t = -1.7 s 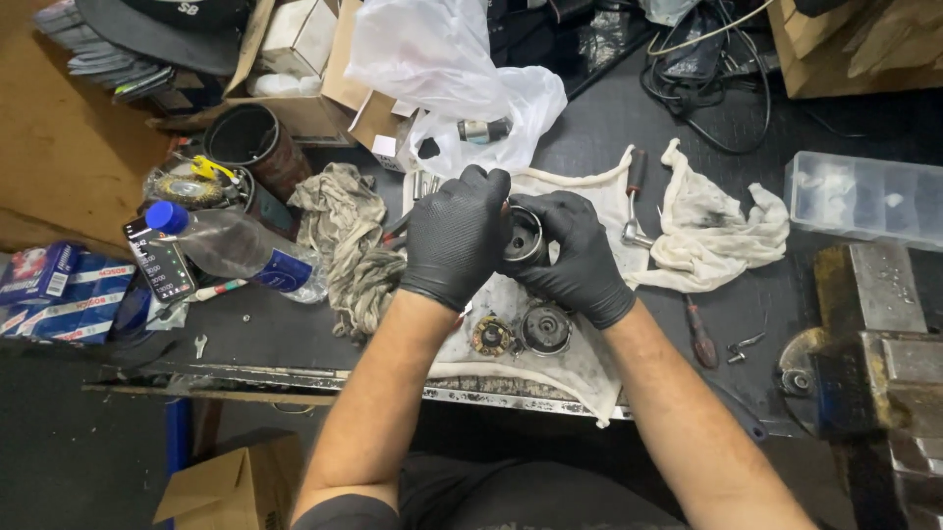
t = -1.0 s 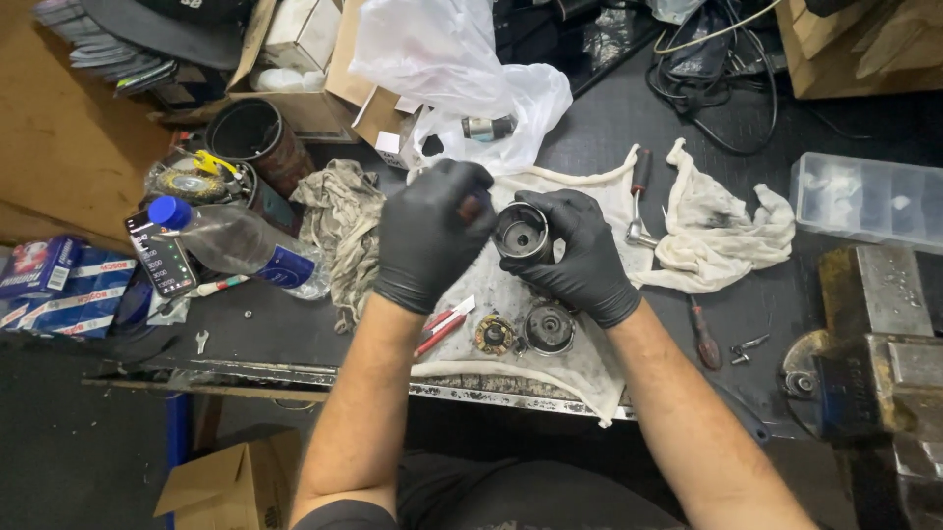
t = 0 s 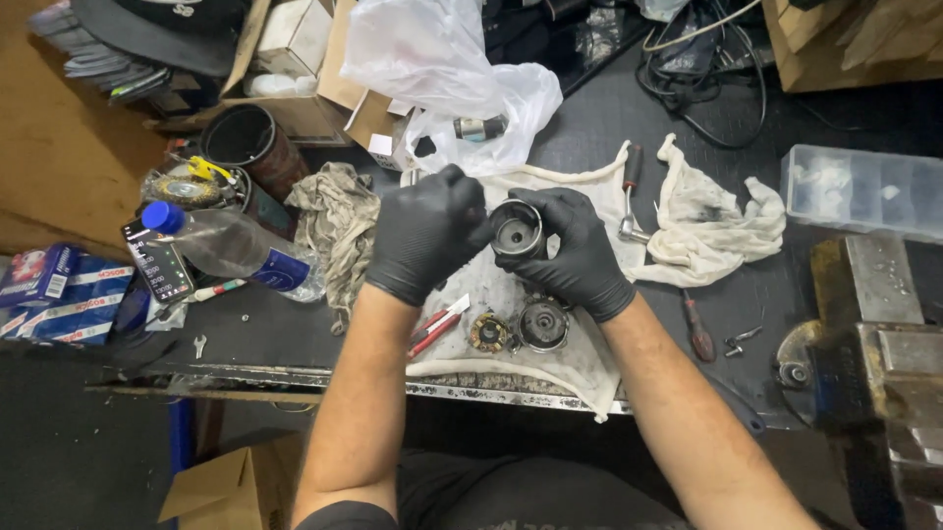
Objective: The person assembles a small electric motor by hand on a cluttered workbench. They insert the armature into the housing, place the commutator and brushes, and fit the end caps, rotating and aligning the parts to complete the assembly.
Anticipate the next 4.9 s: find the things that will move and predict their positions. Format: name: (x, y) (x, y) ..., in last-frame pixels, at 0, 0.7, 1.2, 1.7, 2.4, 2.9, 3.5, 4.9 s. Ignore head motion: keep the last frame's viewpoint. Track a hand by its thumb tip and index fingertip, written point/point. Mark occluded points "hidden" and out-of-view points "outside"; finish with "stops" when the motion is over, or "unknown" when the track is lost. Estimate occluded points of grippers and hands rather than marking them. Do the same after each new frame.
starter motor housing: (516, 234) (521, 241) (520, 239) (520, 240) (528, 240) (533, 243) (512, 245) (509, 242)
left hand: (485, 224)/(469, 213) (520, 211)/(520, 182) (519, 205)/(518, 180) (509, 197)/(484, 208) (527, 193)/(495, 214) (527, 219)/(506, 216) (542, 264)/(513, 198) (529, 260)/(500, 217)
right hand: (497, 264)/(514, 190) (493, 259)/(513, 202) (493, 259)/(511, 197) (496, 265)/(510, 199) (494, 265)/(511, 206) (501, 261)/(516, 205) (501, 272)/(509, 193) (508, 244)/(513, 177)

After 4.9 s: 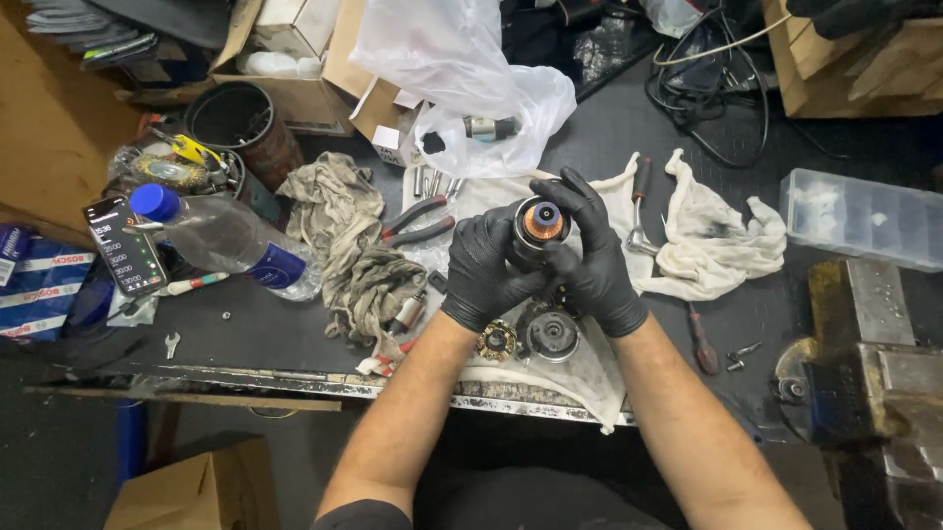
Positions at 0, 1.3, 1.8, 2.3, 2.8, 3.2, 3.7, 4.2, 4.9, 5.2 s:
starter motor housing: (533, 247) (534, 243) (530, 245) (547, 241) (553, 246) (558, 242) (554, 239) (557, 238) (545, 238) (539, 234)
left hand: (548, 266)/(523, 220) (528, 237)/(527, 187) (548, 247)/(530, 191) (566, 250)/(536, 197) (607, 165)/(593, 161) (564, 203)/(523, 200) (534, 216)/(523, 209) (545, 205)/(521, 213) (562, 238)/(529, 204) (561, 241)/(524, 205)
right hand: (538, 249)/(542, 181) (502, 241)/(537, 185) (525, 246)/(531, 185) (518, 221)/(537, 178) (514, 237)/(546, 206) (504, 235)/(536, 191) (516, 230)/(539, 199) (512, 237)/(541, 219) (508, 227)/(537, 184) (515, 223)/(538, 182)

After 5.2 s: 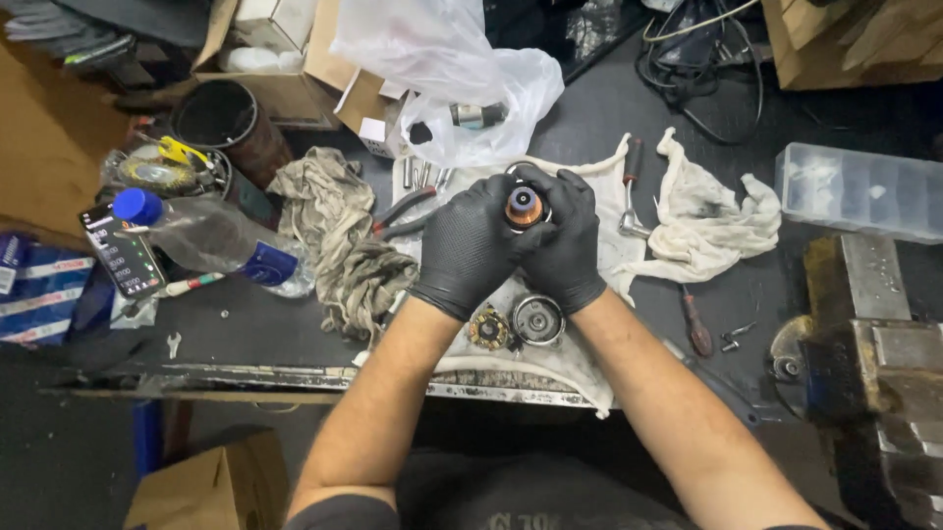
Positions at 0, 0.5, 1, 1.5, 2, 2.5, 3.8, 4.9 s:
armature with copper commutator: (523, 205) (516, 209) (512, 202) (511, 213) (524, 212) (523, 213) hidden (494, 183)
left hand: (549, 230)/(509, 195) (548, 235)/(523, 176) (540, 230)/(509, 176) (545, 243)/(508, 186) (518, 230)/(499, 206) (528, 230)/(501, 209) (530, 186)/(510, 176) (530, 167)/(509, 158)
right hand: (502, 214)/(523, 170) (512, 256)/(535, 176) (512, 249)/(537, 181) (508, 248)/(531, 173) (498, 253)/(524, 191) (492, 241)/(515, 179) (501, 236)/(517, 173) (507, 246)/(516, 179)

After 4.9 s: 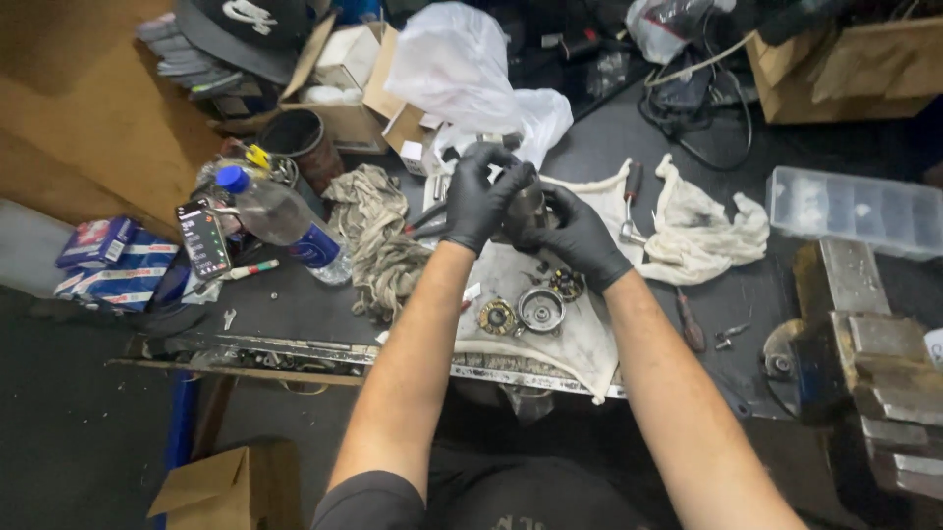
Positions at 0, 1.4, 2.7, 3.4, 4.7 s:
starter motor housing: (523, 215) (534, 226) (534, 228) (542, 224) (531, 233)
armature with copper commutator: (508, 178) (537, 210) (532, 213) (538, 209) (526, 214)
round brush holder plate: (497, 317) (505, 319) (501, 217) (506, 219) (526, 212)
left hand: (538, 165)/(522, 159) (509, 344)/(506, 292) (510, 230)/(488, 185) (473, 242)/(489, 193) (546, 231)/(537, 170)

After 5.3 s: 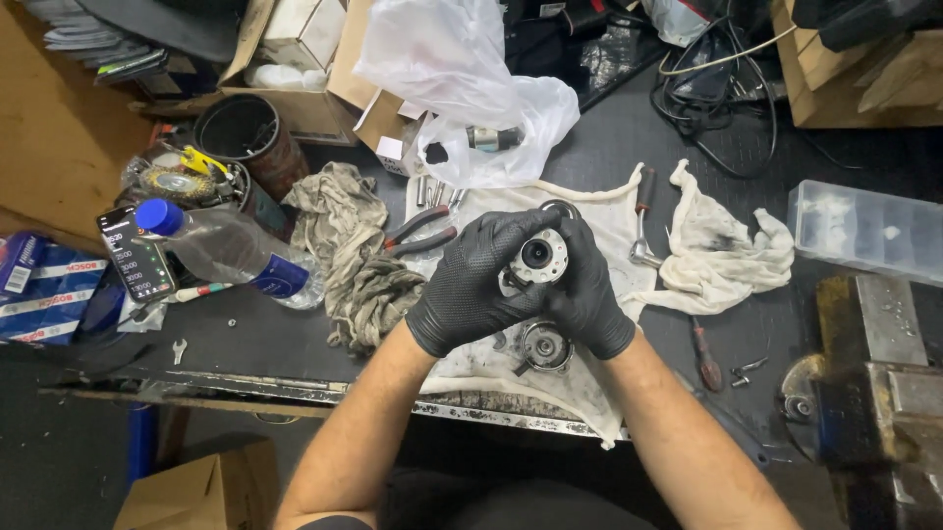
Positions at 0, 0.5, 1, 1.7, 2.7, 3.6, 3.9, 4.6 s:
left hand: (562, 282)/(561, 211) (555, 278)/(560, 211) (559, 286)/(550, 216) (575, 282)/(544, 219) (570, 285)/(543, 217) (554, 264)/(545, 209) (528, 242)/(537, 208) (523, 266)/(520, 212)
right hand: (512, 299)/(540, 217) (516, 305)/(537, 224) (531, 300)/(540, 218) (524, 285)/(557, 208) (537, 291)/(552, 202) (558, 255)/(535, 191) (552, 260)/(535, 194) (522, 270)/(526, 203)

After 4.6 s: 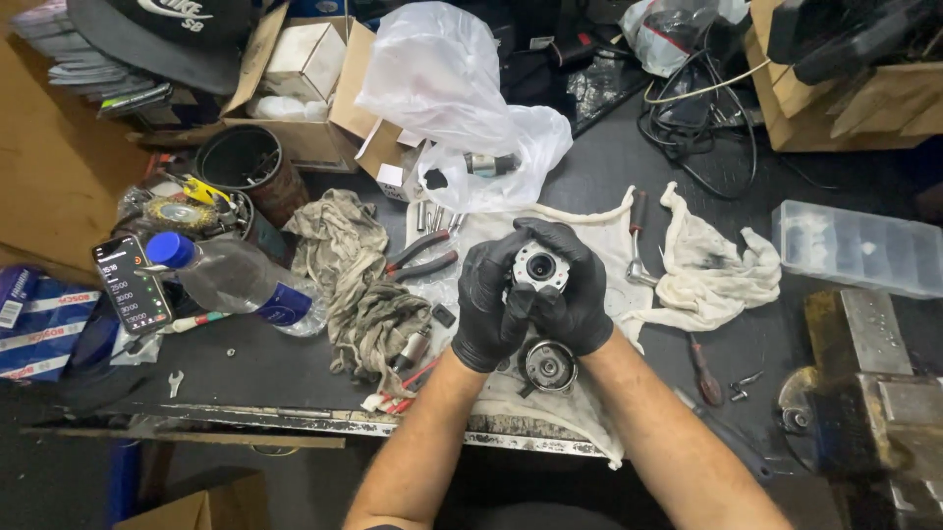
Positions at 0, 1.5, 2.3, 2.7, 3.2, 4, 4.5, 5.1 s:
left hand: (531, 286)/(526, 234) (526, 290)/(531, 246) (541, 298)/(548, 245) (475, 252)/(475, 245) (480, 309)/(467, 308) (510, 286)/(506, 290) (509, 296)/(510, 290) (520, 293)/(517, 278)
right hand: (532, 290)/(533, 226) (536, 288)/(532, 234) (552, 287)/(540, 244) (569, 273)/(546, 224) (567, 257)/(546, 214) (541, 271)/(532, 229) (545, 272)/(533, 230) (551, 272)/(535, 224)

